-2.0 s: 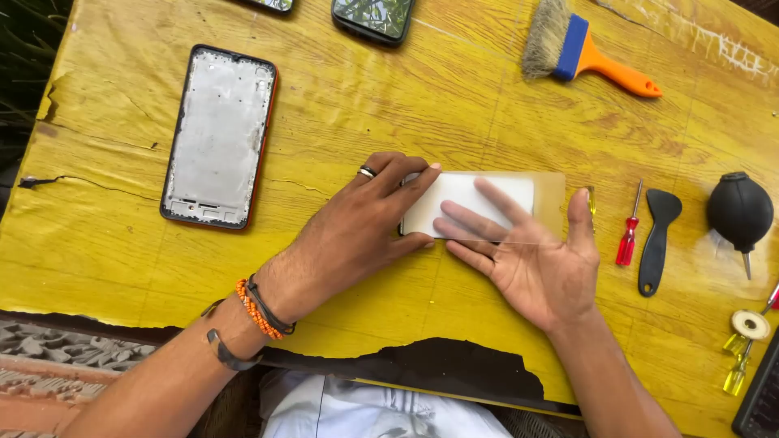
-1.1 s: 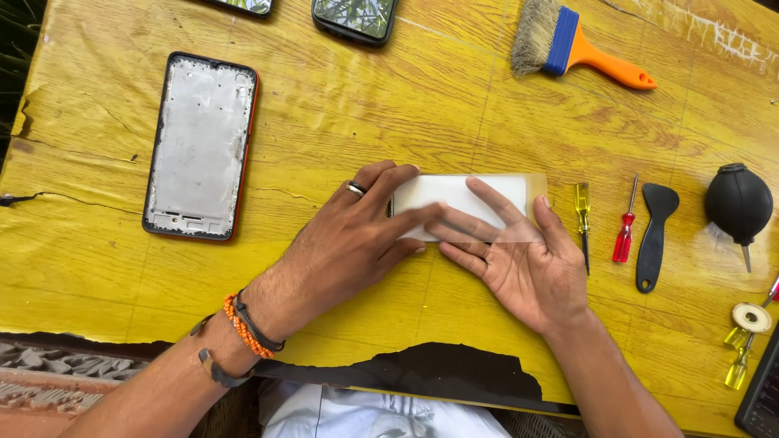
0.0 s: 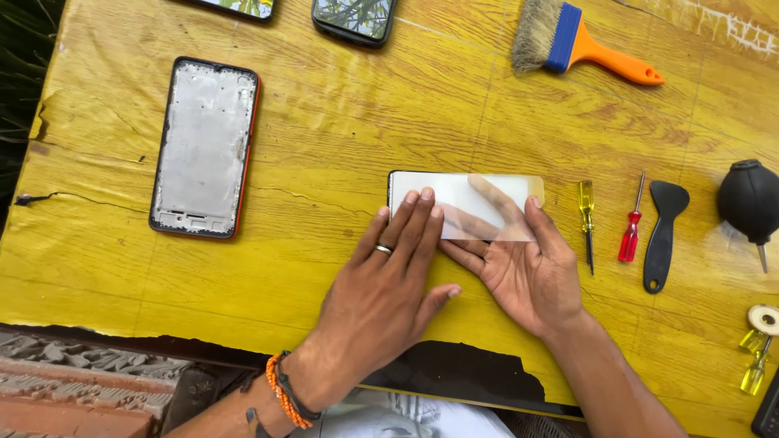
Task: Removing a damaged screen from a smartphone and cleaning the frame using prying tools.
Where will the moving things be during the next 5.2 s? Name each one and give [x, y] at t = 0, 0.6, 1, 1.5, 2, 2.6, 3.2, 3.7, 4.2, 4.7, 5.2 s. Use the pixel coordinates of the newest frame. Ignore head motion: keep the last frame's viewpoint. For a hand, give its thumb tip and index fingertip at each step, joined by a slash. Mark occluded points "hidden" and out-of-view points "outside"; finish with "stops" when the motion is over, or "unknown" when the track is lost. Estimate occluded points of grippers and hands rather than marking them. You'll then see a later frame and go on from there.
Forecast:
left hand: [462, 287]/[441, 207] [493, 301]/[479, 223] [487, 295]/[484, 223] [475, 290]/[470, 219] [491, 305]/[487, 230] [517, 314]/[519, 234] [504, 322]/[505, 239] [431, 238]/[440, 169] [431, 241]/[432, 169] stops
right hand: [527, 200]/[470, 178] [535, 199]/[470, 180] [533, 196]/[468, 180] [533, 197]/[468, 180] [536, 200]/[470, 182] [542, 197]/[471, 186] [541, 196]/[471, 183] [496, 215]/[462, 197] [496, 221]/[481, 198] [468, 228]/[496, 190] [486, 215]/[525, 171]

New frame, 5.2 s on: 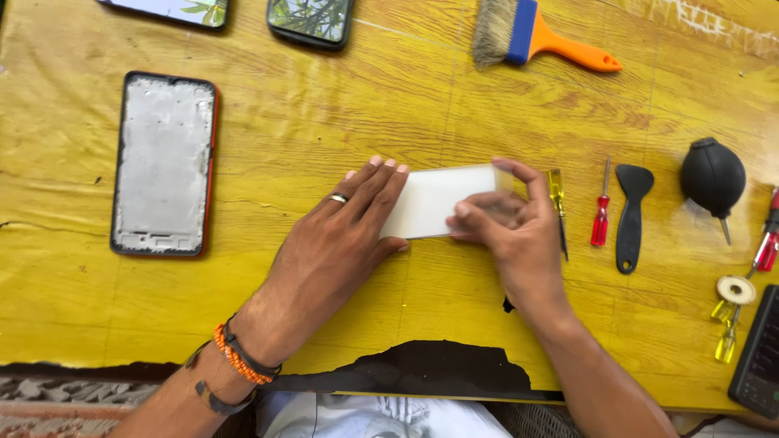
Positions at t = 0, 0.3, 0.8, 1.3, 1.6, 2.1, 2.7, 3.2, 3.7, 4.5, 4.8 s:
orange-edged phone frame: [164, 164] [164, 164] [164, 164] [164, 164] [164, 164] [164, 164] [164, 164] [164, 164] [164, 164] [302, 157] [379, 190]
phone screen panel, black front and white back: [432, 203] [435, 203] [437, 203] [432, 192] [445, 197] [440, 211] [438, 219] [459, 273] [522, 231] [536, 195] [562, 180]
left hand: [406, 246]/[403, 171] [403, 248]/[400, 167] [384, 242]/[393, 161] [368, 220]/[358, 161] [396, 250]/[384, 182] [388, 236]/[384, 213] [382, 238]/[380, 233] [418, 279]/[430, 253] [279, 209]/[161, 131] [324, 218]/[246, 138] [406, 242]/[350, 161]
right hand: [457, 211]/[493, 164] [477, 199]/[501, 156] [507, 200]/[520, 165] [506, 206]/[530, 154] [507, 210]/[495, 183] [512, 209]/[496, 188] [522, 219]/[489, 195] [534, 270]/[475, 196] [551, 234]/[560, 188] [550, 206]/[560, 175] [576, 196]/[594, 164]

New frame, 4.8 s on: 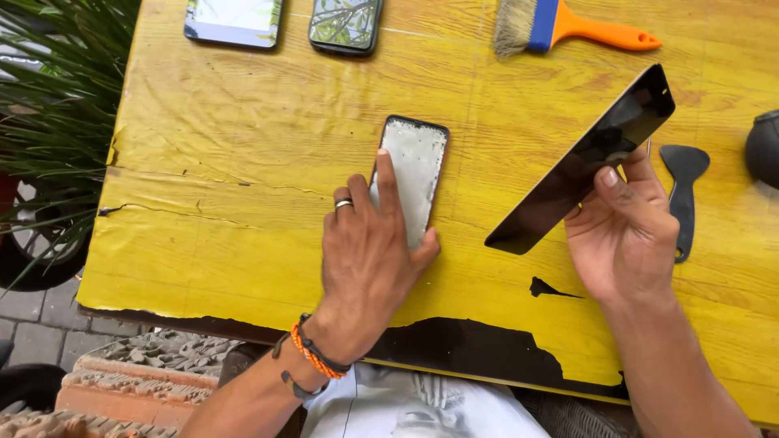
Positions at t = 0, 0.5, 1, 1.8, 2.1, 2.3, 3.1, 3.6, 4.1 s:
orange-edged phone frame: [410, 183] [453, 204] [454, 203] [481, 165] [476, 158] [472, 155] [471, 151] stops
phone screen panel, black front and white back: [583, 161] [567, 163] [567, 159] [563, 134] [519, 157] [514, 156] [510, 155] stops
left hand: [431, 229]/[377, 153] [439, 233]/[428, 174] [429, 277]/[441, 183] [474, 241]/[478, 159] [462, 236]/[475, 146] [462, 233]/[462, 163] [465, 231]/[466, 158] [465, 231]/[468, 154] [465, 230]/[467, 151]
right hand: [599, 176]/[616, 142] [587, 174]/[599, 148] [588, 171]/[602, 137] [584, 141]/[595, 116] [537, 159]/[546, 139] [530, 158]/[539, 136] [527, 154]/[534, 130] [525, 151]/[531, 126] [522, 151]/[529, 125]

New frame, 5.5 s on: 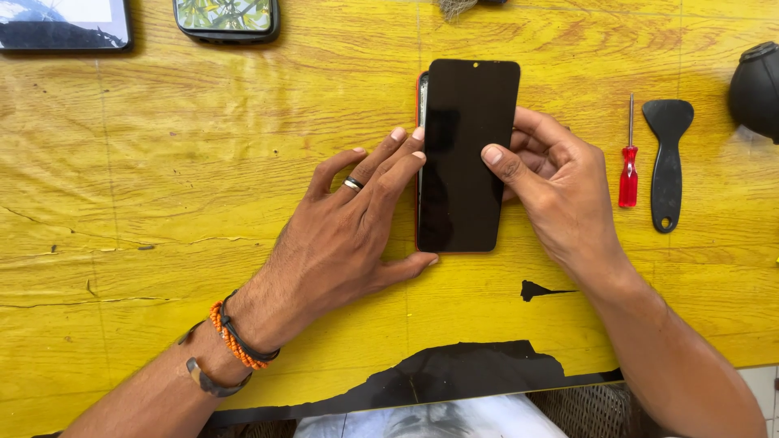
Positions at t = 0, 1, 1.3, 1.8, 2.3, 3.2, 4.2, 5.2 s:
orange-edged phone frame: [422, 164] [422, 163] [421, 163] [461, 163] [459, 164] [456, 157] [434, 161] [406, 130]
phone screen panel, black front and white back: [467, 156] [464, 157] [462, 160] [461, 163] [459, 164] [456, 157] [434, 162] [405, 133]
left hand: [437, 254]/[422, 154] [434, 255]/[431, 151] [435, 254]/[428, 151] [435, 255]/[429, 153] [435, 255]/[431, 157] [432, 243]/[428, 159] [420, 225]/[419, 181] [413, 234]/[400, 221]
right hand: [484, 151]/[487, 114] [480, 157]/[488, 118] [478, 161]/[496, 107] [476, 162]/[498, 110] [475, 172]/[500, 100] [474, 167]/[499, 113] [474, 194]/[465, 157] [457, 240]/[451, 229]

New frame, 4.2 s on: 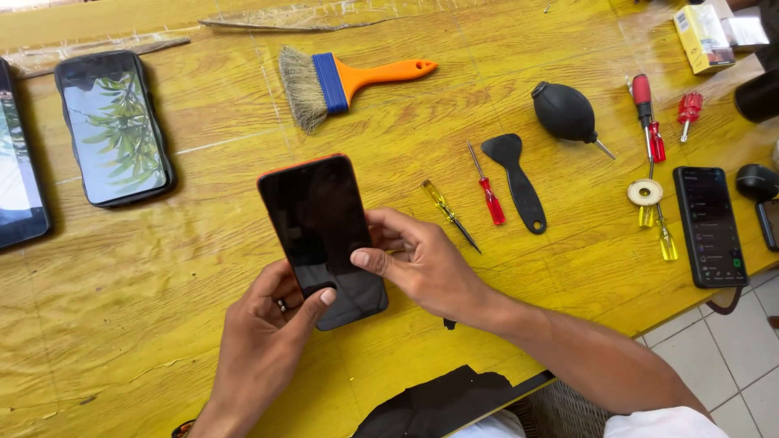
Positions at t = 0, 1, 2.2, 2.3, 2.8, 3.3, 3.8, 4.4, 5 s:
orange-edged phone frame: [323, 241] [295, 224] [343, 330] [347, 338] [346, 343] [333, 326] [312, 267] [357, 307] [352, 305]
phone screen panel, black front and white back: [323, 242] [295, 226] [343, 332] [347, 339] [346, 344] [333, 327] [312, 268] [357, 307] [352, 305]
left hand: [331, 294]/[322, 259] [333, 303]/[321, 295] [320, 312]/[323, 282] [316, 308]/[328, 310] [319, 302]/[321, 326] [288, 289]/[302, 297] [319, 300]/[311, 278] [346, 332]/[346, 299] [341, 330]/[339, 298]
right hand: [353, 258]/[345, 230] [360, 297]/[354, 289] [363, 282]/[395, 299] [357, 294]/[387, 308] [353, 294]/[391, 311] [348, 303]/[385, 307] [355, 277]/[354, 282] [386, 243]/[410, 271] [386, 238]/[404, 255]

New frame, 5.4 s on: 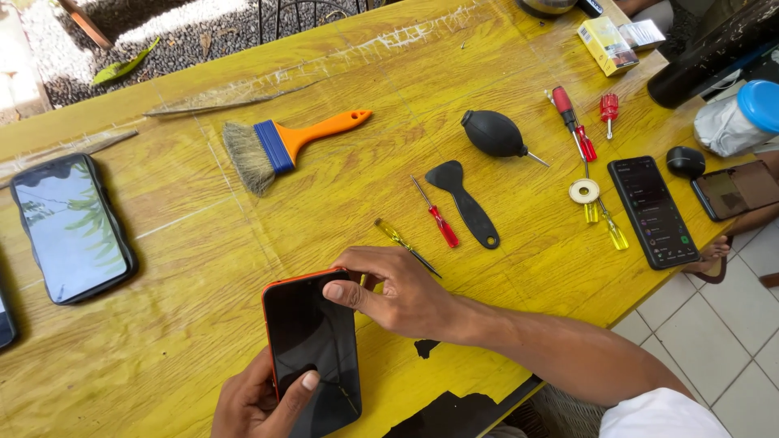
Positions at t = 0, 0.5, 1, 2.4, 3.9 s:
orange-edged phone frame: [313, 354] [259, 325] [261, 287] [280, 297] [265, 335]
phone screen panel, black front and white back: [313, 354] [259, 325] [261, 287] [280, 297] [265, 335]
left hand: [314, 376]/[308, 347] [267, 352]/[262, 337] [301, 358]/[289, 331] [283, 357]/[300, 333] [318, 362]/[220, 310]
right hand: [326, 288]/[354, 297] [311, 358]/[311, 348] [311, 336]/[324, 329] [328, 332]/[307, 319] [328, 401]/[292, 337]

